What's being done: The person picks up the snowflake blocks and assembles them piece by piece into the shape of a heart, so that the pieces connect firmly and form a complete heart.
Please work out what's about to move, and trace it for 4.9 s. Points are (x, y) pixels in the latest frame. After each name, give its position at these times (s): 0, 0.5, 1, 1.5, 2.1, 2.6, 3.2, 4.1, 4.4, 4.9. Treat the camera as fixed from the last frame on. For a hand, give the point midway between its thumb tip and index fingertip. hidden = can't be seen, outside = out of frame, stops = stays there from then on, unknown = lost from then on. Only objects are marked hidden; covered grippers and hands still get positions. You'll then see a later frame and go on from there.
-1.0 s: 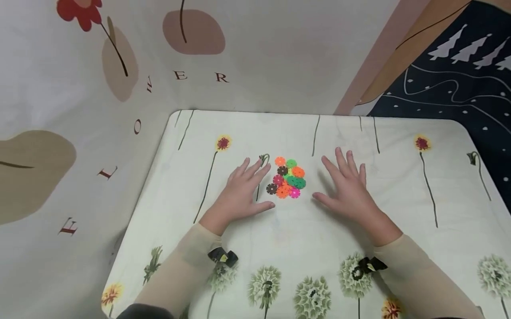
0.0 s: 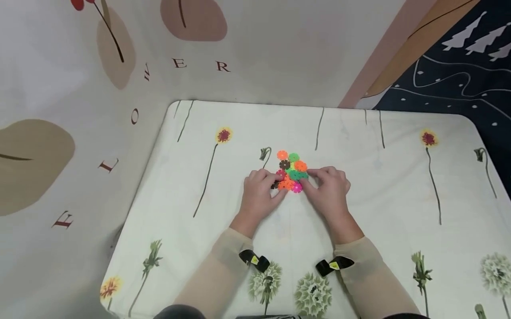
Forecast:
orange snowflake block: (284, 185) (285, 183) (283, 182) (287, 184) (286, 184) (285, 184) (285, 184) (283, 176) stops
dark green snowflake block: (303, 176) (302, 176) (302, 173) (298, 178) (294, 183) (293, 185) (292, 186) (292, 179) (291, 181) (287, 178)
right hand: (297, 176) (298, 177) (301, 176) (291, 181) (290, 186) (289, 190) (287, 190) (285, 182) stops

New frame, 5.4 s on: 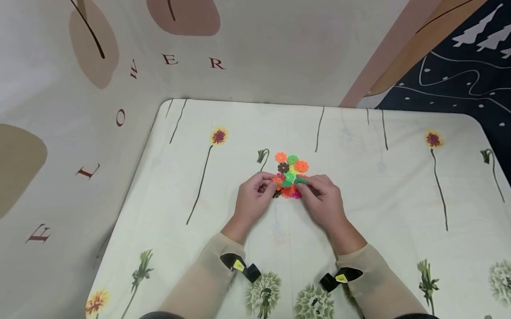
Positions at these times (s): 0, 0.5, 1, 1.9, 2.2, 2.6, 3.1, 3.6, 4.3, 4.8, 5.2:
orange snowflake block: (279, 180) (279, 180) (280, 182) (282, 187) (281, 189) (280, 191) (281, 192) (279, 184) (275, 181) (269, 176) (271, 175)
dark green snowflake block: (287, 184) (289, 185) (289, 184) (290, 187) (289, 189) (288, 191) (288, 195) (287, 188) (282, 189) (278, 182) (279, 182)
dark green snowflake block: (300, 182) (300, 181) (300, 181) (300, 183) (299, 185) (298, 189) (297, 193) (296, 187) (288, 191) (285, 187) (285, 187)
left hand: (270, 182) (271, 183) (271, 183) (273, 187) (273, 189) (273, 191) (273, 193) (272, 184) (278, 190) (274, 186) (274, 190)
right hand: (291, 183) (291, 182) (291, 182) (291, 185) (291, 186) (290, 189) (287, 195) (288, 187) (285, 192) (294, 181) (294, 182)

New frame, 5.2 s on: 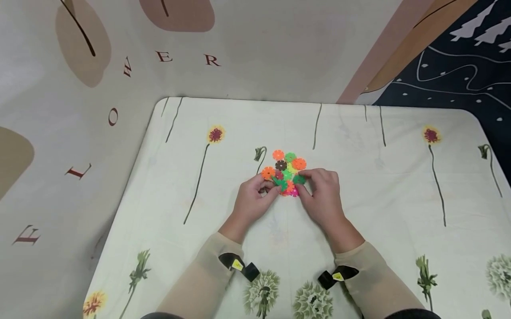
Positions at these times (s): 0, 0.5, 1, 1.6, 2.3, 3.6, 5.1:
orange snowflake block: (268, 174) (271, 174) (272, 173) (279, 170) (281, 172) (276, 175) (273, 171)
dark green snowflake block: (299, 179) (294, 182) (291, 184) (289, 187) (287, 191) (284, 190) (282, 187)
right hand: (291, 180) (290, 183) (287, 187) (285, 192) (284, 196) (293, 179) (289, 184)

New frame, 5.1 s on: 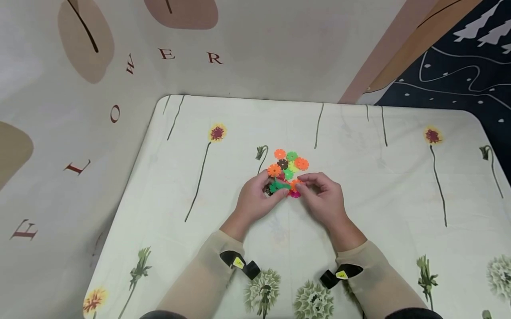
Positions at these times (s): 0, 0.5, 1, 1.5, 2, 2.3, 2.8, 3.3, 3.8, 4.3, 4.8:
orange snowflake block: (275, 170) (275, 172) (275, 175) (272, 178) (267, 185) (267, 190) (267, 195) (265, 192) hidden hidden hidden
dark green snowflake block: (275, 187) (274, 188) (273, 190) (277, 190) (281, 196) (283, 199) (281, 204) (281, 201) stops
orange snowflake block: (295, 183) (294, 185) (291, 185) (293, 183) (294, 182) (291, 182) (287, 187) (285, 182) stops

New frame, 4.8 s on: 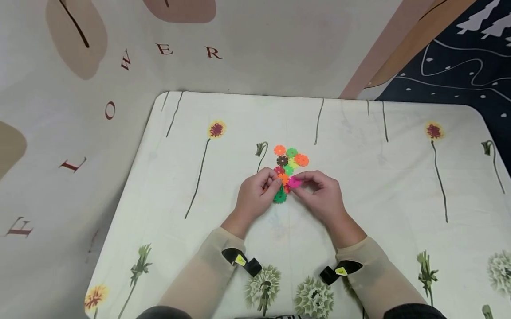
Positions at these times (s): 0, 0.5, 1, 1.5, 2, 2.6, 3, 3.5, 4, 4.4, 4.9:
dark green snowflake block: (279, 196) (279, 197) (278, 198) (280, 200) (291, 197) (285, 199) stops
orange snowflake block: (287, 190) (287, 190) (287, 190) (287, 190) hidden hidden hidden (289, 184) (299, 171) stops
right hand: (287, 184) (287, 181) (285, 184) (285, 184) (288, 177) (280, 189) (280, 189) (286, 184) (297, 173) stops

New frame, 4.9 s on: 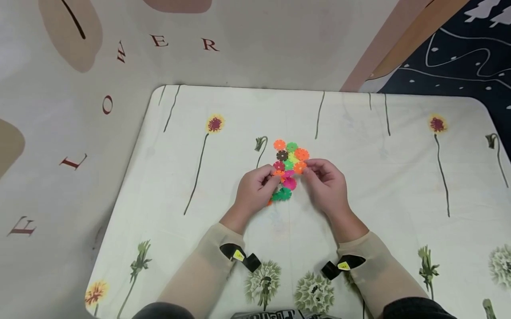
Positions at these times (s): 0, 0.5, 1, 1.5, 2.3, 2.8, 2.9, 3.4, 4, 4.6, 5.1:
orange snowflake block: (270, 203) (271, 202) (270, 205) (272, 201) (272, 200) (271, 199) (271, 200) (271, 200) (272, 202) (272, 207) (275, 225)
dark green snowflake block: (276, 197) (276, 197) (277, 199) (277, 195) (277, 194) (277, 194) (277, 194) (277, 195) (279, 198) (282, 203) (282, 217)
dark green snowflake block: (285, 193) (286, 194) (285, 193) (287, 192) (285, 191) (286, 191) (286, 191) (285, 192) (288, 194) (290, 197) (288, 210)
dark green snowflake block: (281, 185) (282, 185) (282, 185) (283, 185) (282, 184) (282, 184) (282, 183) (281, 184) (284, 187) (284, 191) (281, 203)
orange snowflake block: (279, 174) (279, 174) (280, 174) (280, 173) (280, 173) (279, 173) (279, 173) (279, 174) (281, 176) (282, 181) (277, 200)
pink snowflake block: (288, 175) (289, 175) (290, 175) (291, 173) (290, 174) (290, 174) (290, 174) (288, 175) (290, 176) (289, 177) (284, 189)
orange snowflake block: (299, 167) (298, 168) (295, 169) (303, 165) (299, 167) (298, 168) (298, 168) (298, 170) (297, 169) (294, 169) (287, 178)
right hand: (299, 168) (297, 169) (291, 173) (300, 165) (297, 168) (296, 168) (296, 168) (296, 170) (295, 169) (292, 170) (282, 178)

